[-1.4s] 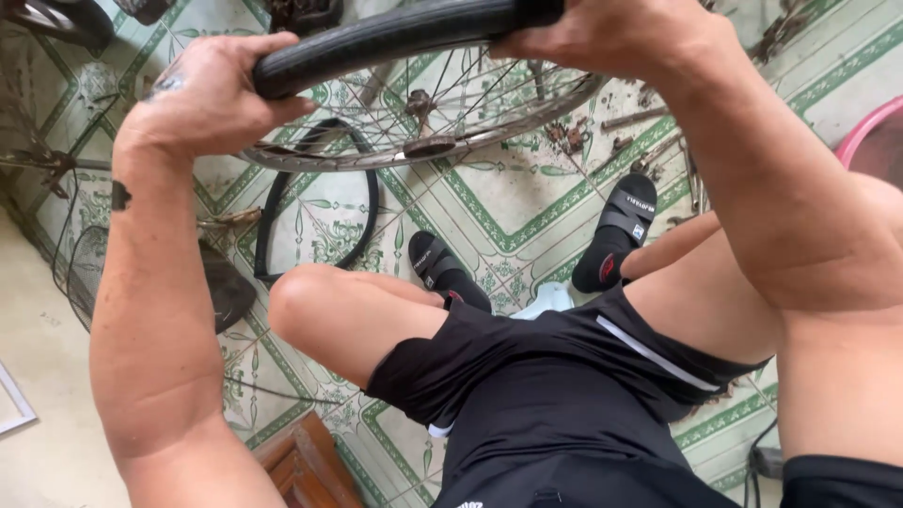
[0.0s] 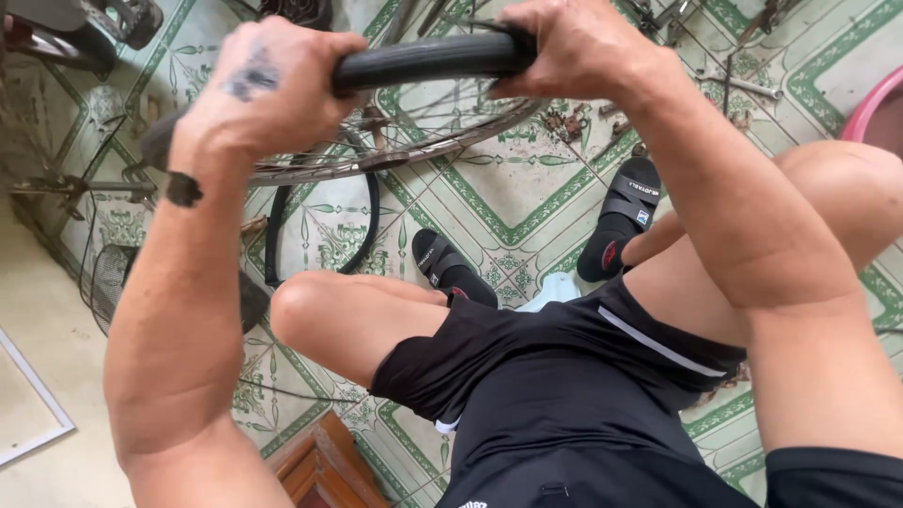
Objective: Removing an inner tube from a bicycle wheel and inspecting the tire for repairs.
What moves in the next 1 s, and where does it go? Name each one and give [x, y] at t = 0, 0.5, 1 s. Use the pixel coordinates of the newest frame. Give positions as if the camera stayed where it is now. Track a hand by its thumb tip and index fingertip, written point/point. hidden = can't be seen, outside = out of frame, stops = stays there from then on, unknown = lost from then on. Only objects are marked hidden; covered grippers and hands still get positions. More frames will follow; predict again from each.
bicycle wheel with black tire: [378, 102] [381, 103] [378, 123]
thin metal tire lever: [494, 27] [488, 8] hidden
left hand: [359, 91]/[367, 66] [272, 120]/[267, 84] [330, 110]/[315, 48]
right hand: [488, 92]/[487, 49] [475, 73]/[488, 29] [634, 36]/[643, 37]

